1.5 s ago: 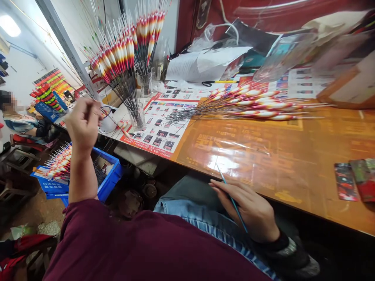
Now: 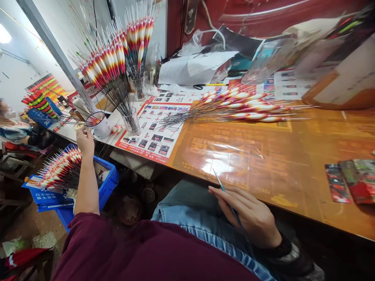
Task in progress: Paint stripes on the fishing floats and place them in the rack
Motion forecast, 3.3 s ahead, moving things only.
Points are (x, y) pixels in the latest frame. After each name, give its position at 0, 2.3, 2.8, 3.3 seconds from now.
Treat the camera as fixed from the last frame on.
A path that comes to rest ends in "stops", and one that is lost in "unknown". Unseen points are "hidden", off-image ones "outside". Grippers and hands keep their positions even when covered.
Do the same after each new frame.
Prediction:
thin blue paintbrush: (226, 195) hidden (252, 180) hidden

